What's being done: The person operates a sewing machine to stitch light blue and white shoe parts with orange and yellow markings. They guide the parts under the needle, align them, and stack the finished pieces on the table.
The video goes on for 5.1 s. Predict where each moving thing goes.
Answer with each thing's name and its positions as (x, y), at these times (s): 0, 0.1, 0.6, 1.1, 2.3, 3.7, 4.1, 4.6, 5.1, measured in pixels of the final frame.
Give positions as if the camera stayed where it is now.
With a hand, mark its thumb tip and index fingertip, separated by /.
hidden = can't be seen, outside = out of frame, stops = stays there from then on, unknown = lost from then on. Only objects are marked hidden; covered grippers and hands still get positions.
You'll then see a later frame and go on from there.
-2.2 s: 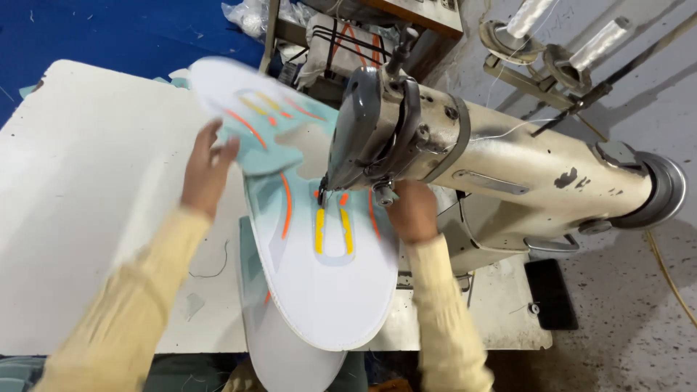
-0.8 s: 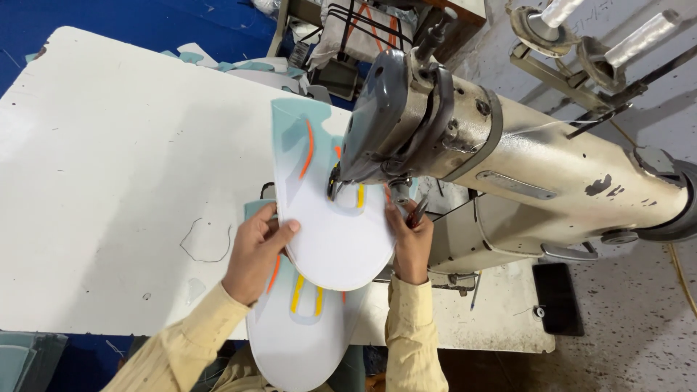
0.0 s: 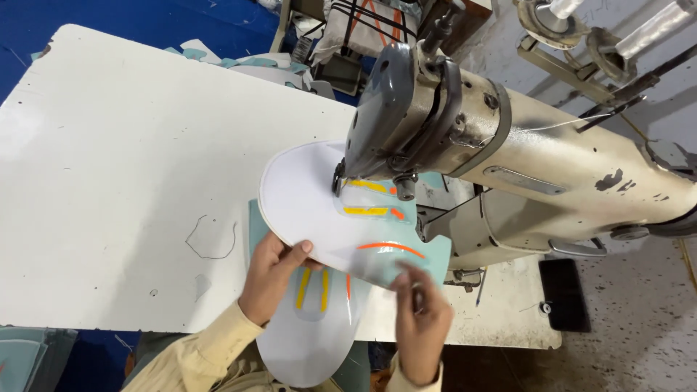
light blue and white shoe upper: (351, 212) (352, 215) (355, 218) (342, 231) (329, 160) (329, 160) (329, 160) (333, 144) (342, 68)
light blue and white shoe upper: (308, 310) (308, 310) (308, 310) (308, 310) (313, 299) (342, 255) (345, 242) (348, 234) (348, 234)
red-handled thread snips: (417, 296) (421, 273) (354, 324) hidden hidden (421, 255) (435, 231) hidden hidden
left hand: (307, 240)/(313, 231) (305, 237)/(312, 228) (317, 288)/(313, 257) (254, 240)/(253, 217) (270, 303)/(251, 271) (296, 227)/(297, 212) (285, 209)/(286, 190) (296, 119)/(285, 102) (295, 100)/(287, 67)
right hand: (397, 281)/(394, 266) (409, 263)/(415, 242) (350, 321)/(353, 277) (395, 267)/(402, 260) (366, 312)/(373, 302) (396, 245)/(396, 228) (418, 231)/(407, 220) (419, 174)/(429, 166) (391, 163)/(393, 152)

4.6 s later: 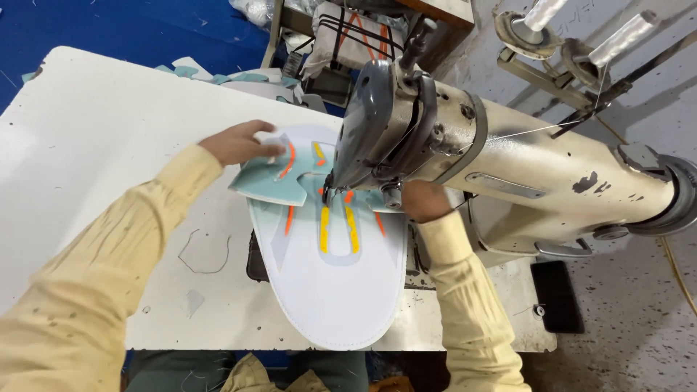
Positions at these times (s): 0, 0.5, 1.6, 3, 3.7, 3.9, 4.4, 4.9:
light blue and white shoe upper: (305, 163) (305, 93) hidden hidden hidden hidden hidden hidden
light blue and white shoe upper: (335, 248) (335, 248) (326, 242) (336, 228) (326, 246) (325, 246) (321, 207) (324, 49)
red-handled thread snips: hidden hidden (409, 242) hidden (406, 326) (410, 297) (419, 240) (356, 299)
left hand: (275, 138)/(265, 122) (272, 121)/(263, 90) (289, 279)/(290, 249) (292, 251)/(297, 237) (256, 291)/(252, 264) (246, 270)/(242, 245) (255, 225)/(248, 205) (213, 310)/(223, 300)
right hand: (401, 184)/(410, 176) (370, 176)/(372, 165) (379, 235)/(379, 220) (404, 279)/(401, 262) (387, 313)/(383, 297) (388, 278)/(399, 266) (394, 236)/(394, 232) (360, 303)/(366, 283)

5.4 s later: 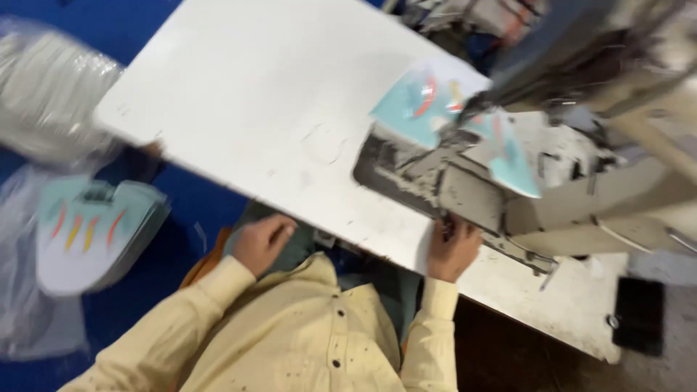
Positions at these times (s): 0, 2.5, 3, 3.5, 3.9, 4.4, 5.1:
thick stack of shoe uppers: (93, 229) (93, 229) (79, 296) (69, 345) (59, 228) (161, 253) (176, 292)
red-handled thread snips: (446, 225) (433, 114) (433, 114) (433, 114) (433, 114) (376, 244) (269, 313)
right hand: (437, 226)/(451, 218) (407, 142)/(401, 145) (404, 138)/(398, 142) (415, 180)/(409, 181) (377, 247)/(368, 254) (370, 267)/(376, 251) (253, 327)/(265, 278)

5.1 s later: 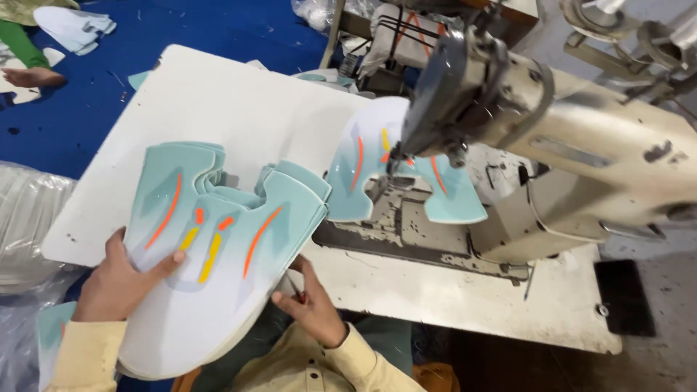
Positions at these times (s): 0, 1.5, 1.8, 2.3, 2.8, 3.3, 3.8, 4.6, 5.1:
light blue and white shoe upper: (390, 156) (390, 156) (390, 156) (390, 156) (390, 156) (390, 156) (390, 156) (422, 140) (374, 68)
light blue and white shoe upper: hidden (380, 301) (387, 296) (390, 275) (402, 252) (409, 254) (411, 242) (424, 227) (424, 227)
thick stack of shoe uppers: (207, 256) (186, 170) stops
small stack of shoe uppers: hidden (400, 334) (418, 300) (406, 302) stops
red-handled thread snips: (292, 287) hidden hidden (461, 297) (478, 274) (486, 276) (483, 262) hidden hidden
left hand: (181, 255)/(115, 230) (339, 283)/(313, 243) (347, 308)/(331, 262) (356, 263)/(358, 237) (371, 233)/(372, 222) (376, 229)/(376, 217) (382, 219)/(379, 201) (387, 128)/(389, 113) (329, 90)/(336, 68)
right hand: (278, 294)/(291, 252) (429, 321)/(448, 307) (437, 329)/(449, 314) (463, 303)/(445, 296) (463, 262)/(458, 257) (464, 260)/(462, 258) (468, 247)/(465, 247) (471, 185)/(481, 172) (491, 179)/(491, 177)

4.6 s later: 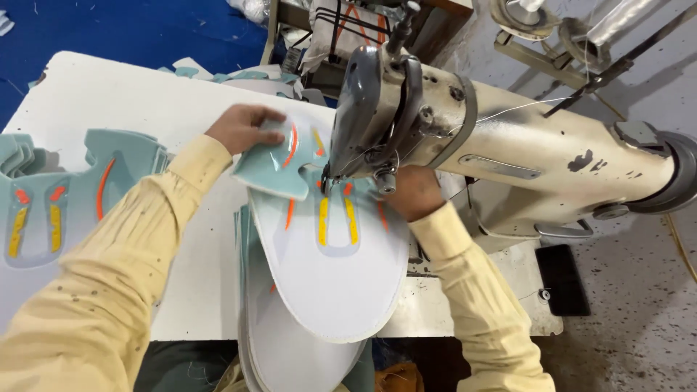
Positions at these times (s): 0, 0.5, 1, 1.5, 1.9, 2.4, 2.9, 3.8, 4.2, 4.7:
light blue and white shoe upper: (305, 150) (247, 73) (221, 126) stops
light blue and white shoe upper: (334, 240) (334, 240) (334, 240) (322, 242) (323, 213) (325, 197) (338, 215) (333, 229) (326, 229) (312, 200)
red-handled thread snips: hidden hidden (422, 228) (411, 240) (410, 208) (412, 207) (408, 238) (399, 308) (423, 257) (418, 216)
left hand: (277, 137)/(279, 118) (211, 104)/(211, 78) (238, 239)/(245, 222) (284, 268)/(280, 242) (289, 234)/(286, 213) (291, 206)/(288, 189) (297, 249)/(303, 238) (270, 286)/(275, 260) (250, 251)/(256, 230) (245, 207)/(248, 187)
right hand: (377, 179)/(384, 163) (398, 166)/(398, 163) (413, 230)/(410, 217) (380, 236)/(383, 224) (384, 208)/(385, 201) (384, 205)/(387, 196) (376, 284)/(374, 278) (391, 301)/(389, 279) (395, 251)/(393, 246) (393, 214)/(390, 215)

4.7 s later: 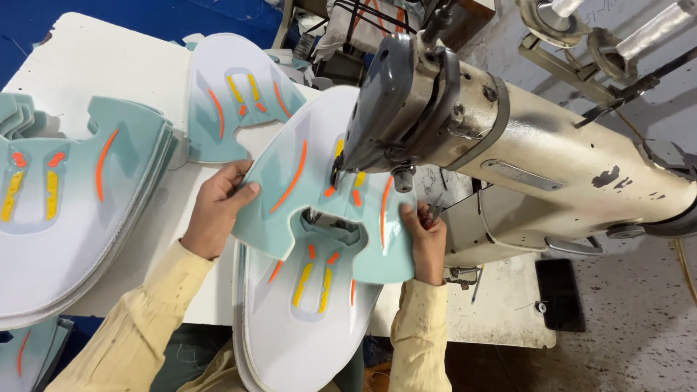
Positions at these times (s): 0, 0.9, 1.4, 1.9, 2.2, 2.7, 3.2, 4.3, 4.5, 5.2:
light blue and white shoe upper: (332, 187) (319, 168) (319, 168) (319, 168) (319, 168) (321, 145) (331, 75) (245, 101) stops
light blue and white shoe upper: (309, 296) (319, 293) (326, 271) (338, 246) (339, 236) (346, 227) (346, 227) (335, 221) (336, 208) (341, 185)
red-handled thread snips: (431, 215) (396, 318) (412, 292) (426, 259) (422, 252) hidden hidden (421, 232) (422, 217) (423, 211)
left hand: (256, 187)/(261, 167) (278, 308)/(278, 265) (286, 271)/(294, 251) (302, 246)/(304, 224) (302, 235)/(304, 214) (294, 112)/(280, 101) (291, 93)/(292, 61) (294, 253)/(296, 223) (297, 239)/(300, 212) (300, 192)/(302, 176)
right hand: (406, 210)/(402, 211) (380, 313)/(386, 303) (383, 288)/(397, 257) (395, 253)/(405, 232) (398, 246)/(406, 227) (402, 173)/(409, 166) (384, 169)/(379, 155) (387, 224)/(393, 210) (390, 210)/(395, 197) (391, 206)/(395, 199)

